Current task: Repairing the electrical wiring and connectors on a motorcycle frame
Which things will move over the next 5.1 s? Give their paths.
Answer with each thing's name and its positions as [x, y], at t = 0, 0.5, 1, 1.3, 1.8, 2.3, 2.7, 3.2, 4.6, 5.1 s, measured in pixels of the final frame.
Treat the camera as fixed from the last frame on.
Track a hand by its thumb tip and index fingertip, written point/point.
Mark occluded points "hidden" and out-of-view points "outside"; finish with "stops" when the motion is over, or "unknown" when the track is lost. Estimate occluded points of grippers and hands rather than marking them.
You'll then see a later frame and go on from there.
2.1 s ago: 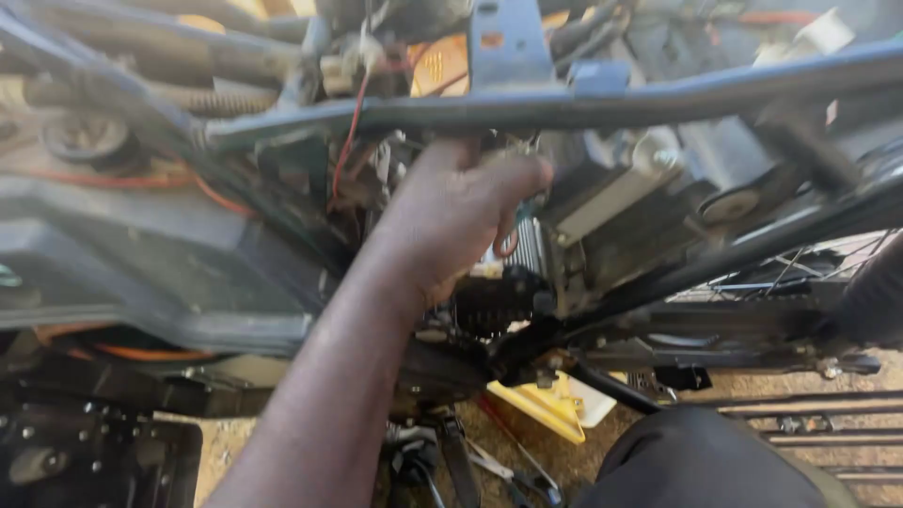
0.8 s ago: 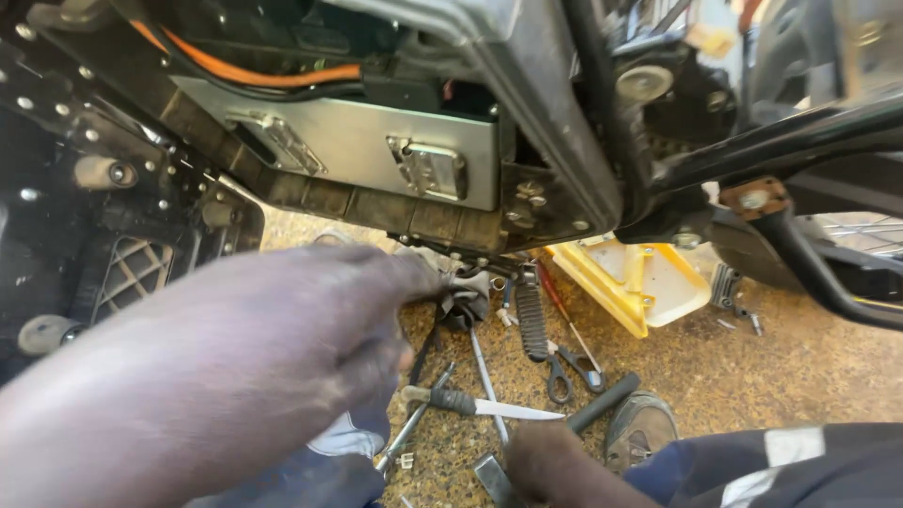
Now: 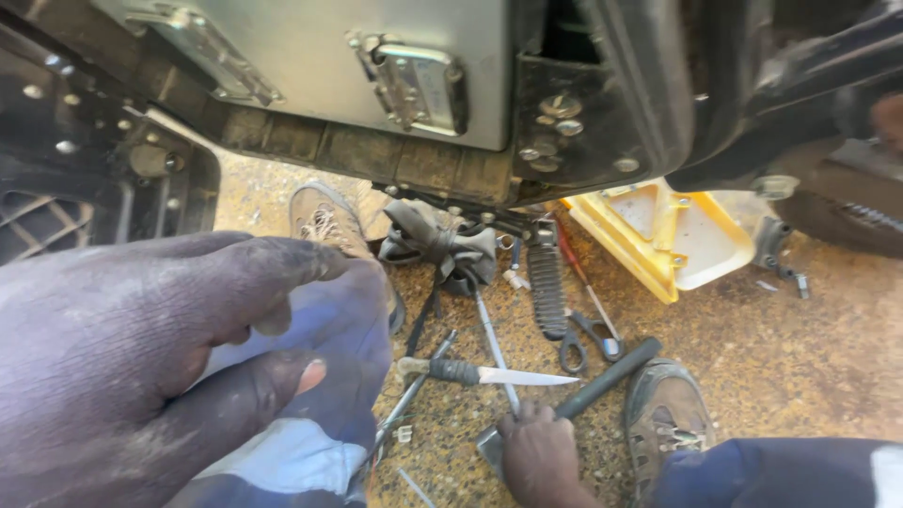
knife with wrapped handle: [484, 375] [484, 375] [484, 375] [484, 375] [479, 396] [419, 431] stops
hammer with black handle: [567, 409] [567, 409] [567, 409] [567, 409] [567, 409] [567, 409] [544, 419] [479, 369] stops
black-handled scissors: [581, 336] [581, 336] [542, 371] [532, 371] stops
right hand: [513, 434]/[512, 432] [561, 380]/[561, 378] [569, 377]/[565, 382] [570, 370]/[565, 377] [508, 428]/[505, 430] [568, 420]/[580, 462] [544, 396]/[546, 418] [520, 423]/[520, 431] [515, 442]/[522, 450] unknown

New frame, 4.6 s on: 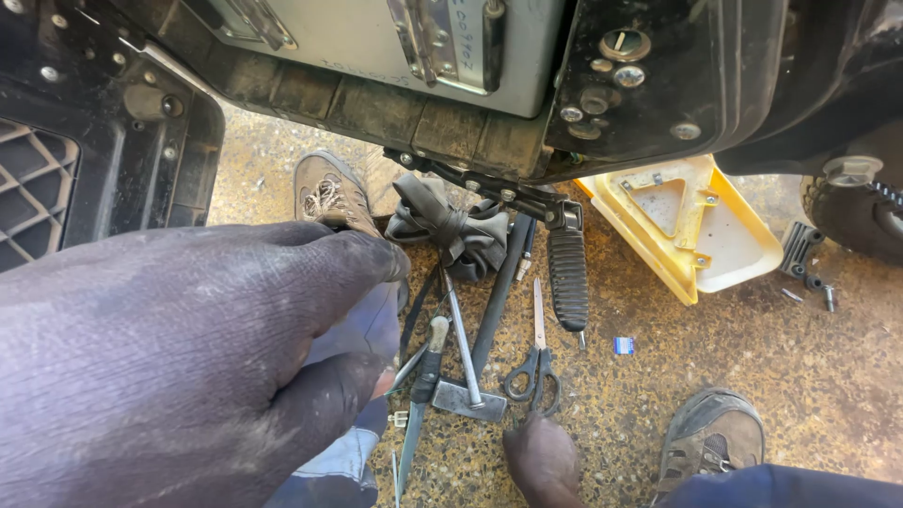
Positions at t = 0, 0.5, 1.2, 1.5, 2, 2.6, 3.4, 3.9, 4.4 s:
left hand: [53, 334]/[89, 325] [295, 299]/[324, 296] unknown

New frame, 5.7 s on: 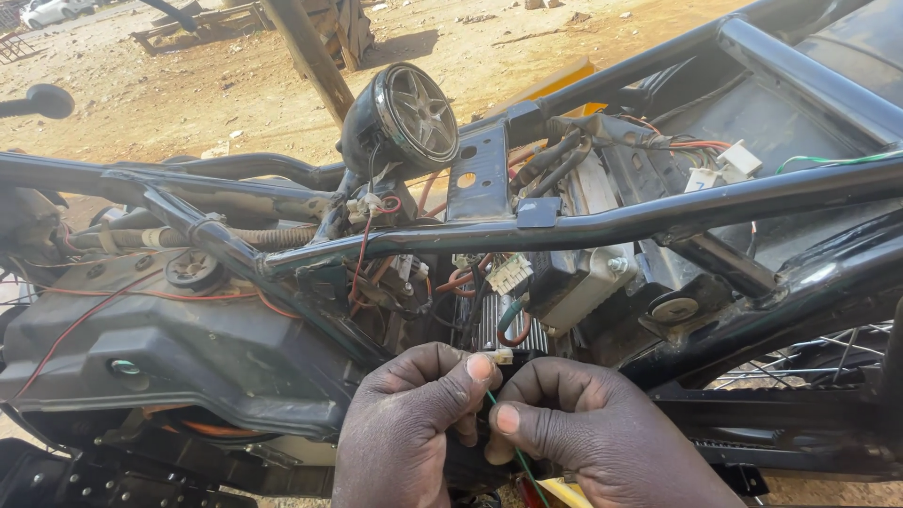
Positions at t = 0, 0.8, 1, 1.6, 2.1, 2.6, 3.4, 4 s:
short green wire: [508, 435] [544, 450] [481, 368] [492, 428] [491, 430] [491, 420] [466, 419] [533, 386]
left hand: [485, 363]/[479, 390] [533, 445]/[548, 432] [484, 391]/[488, 372] [499, 444]/[493, 452] [494, 455]/[469, 454] [489, 443]/[457, 449] [473, 387]/[470, 391] [501, 318]/[492, 248]
right hand: [494, 420]/[509, 430] [530, 377]/[512, 389] [514, 401]/[500, 374] [503, 424]/[500, 433] [508, 427]/[504, 431] [509, 401]/[507, 411] [496, 401]/[478, 376] [545, 405]/[494, 346]

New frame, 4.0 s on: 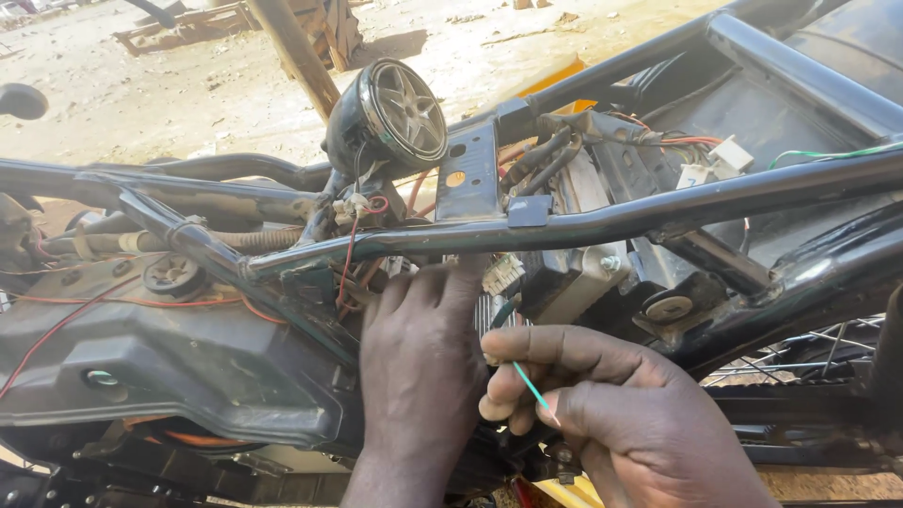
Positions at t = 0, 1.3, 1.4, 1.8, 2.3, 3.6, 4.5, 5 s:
short green wire: [531, 387] hidden hidden [515, 415] [399, 342] [377, 334] stops
left hand: [497, 319]/[487, 248] [464, 391]/[464, 281] [429, 405]/[444, 371] [300, 474]/[272, 436] [332, 432]/[326, 410] [339, 413]/[324, 382] [348, 435]/[323, 422] [336, 497]/[312, 454]

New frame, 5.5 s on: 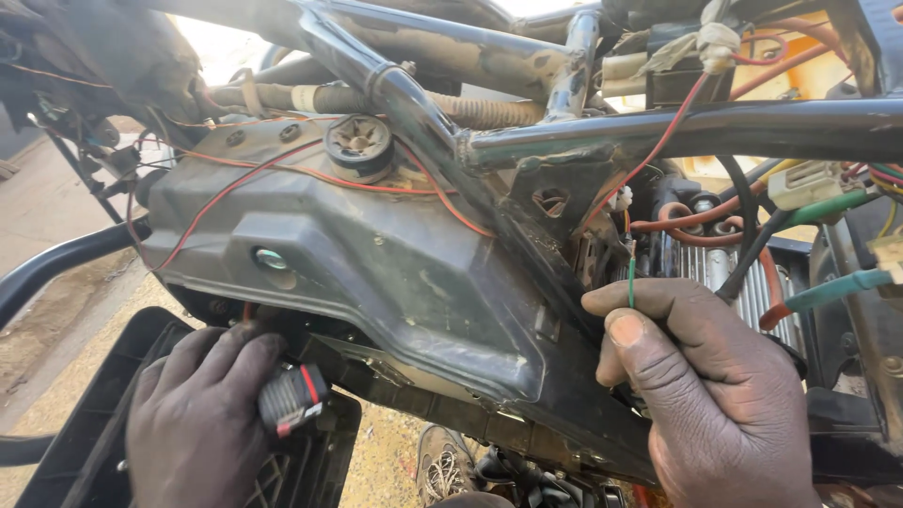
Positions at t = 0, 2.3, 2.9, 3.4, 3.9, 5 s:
short green wire: [631, 285] outside outside hidden hidden hidden
white multi-pin connector: [889, 257] [889, 257] outside outside outside outside
black and red battery plug with orange cables: [292, 398] [204, 358] stops
right hand: [626, 318]/[591, 302] outside outside unknown

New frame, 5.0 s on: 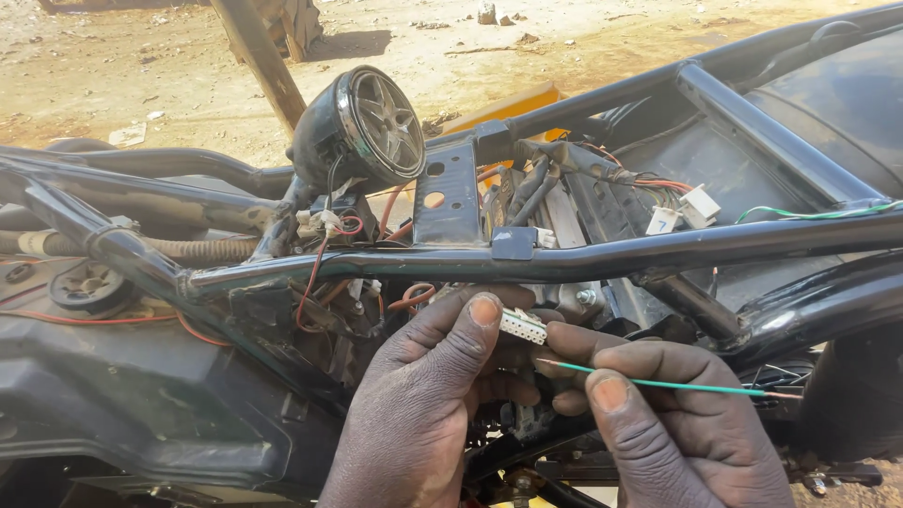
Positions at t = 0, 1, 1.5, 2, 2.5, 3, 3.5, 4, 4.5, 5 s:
short green wire: [667, 384] [676, 399] [674, 404] [669, 408] [663, 418] [663, 426] [611, 400] [592, 396] [566, 389] [586, 387]
white multi-pin connector: [522, 327] [534, 332] [536, 335] [537, 337] [534, 341] [542, 347] [561, 367] [540, 378] [467, 377] [523, 370]
left hand: [490, 305]/[526, 304] [510, 306]/[543, 295] [513, 307]/[546, 299] [517, 311]/[549, 307] [521, 313]/[550, 290] [532, 320]/[560, 316] [518, 330]/[538, 310] [507, 323]/[530, 322] [465, 322]/[498, 318] [509, 311]/[552, 302]
right hand: [603, 387]/[601, 365] [603, 384]/[609, 359] [598, 389]/[607, 360] [592, 391]/[602, 361] [582, 392]/[578, 348] [572, 366]/[570, 340] [562, 376]/[567, 368] [550, 379]/[559, 384] [500, 376]/[512, 392] [533, 384]/[566, 409]

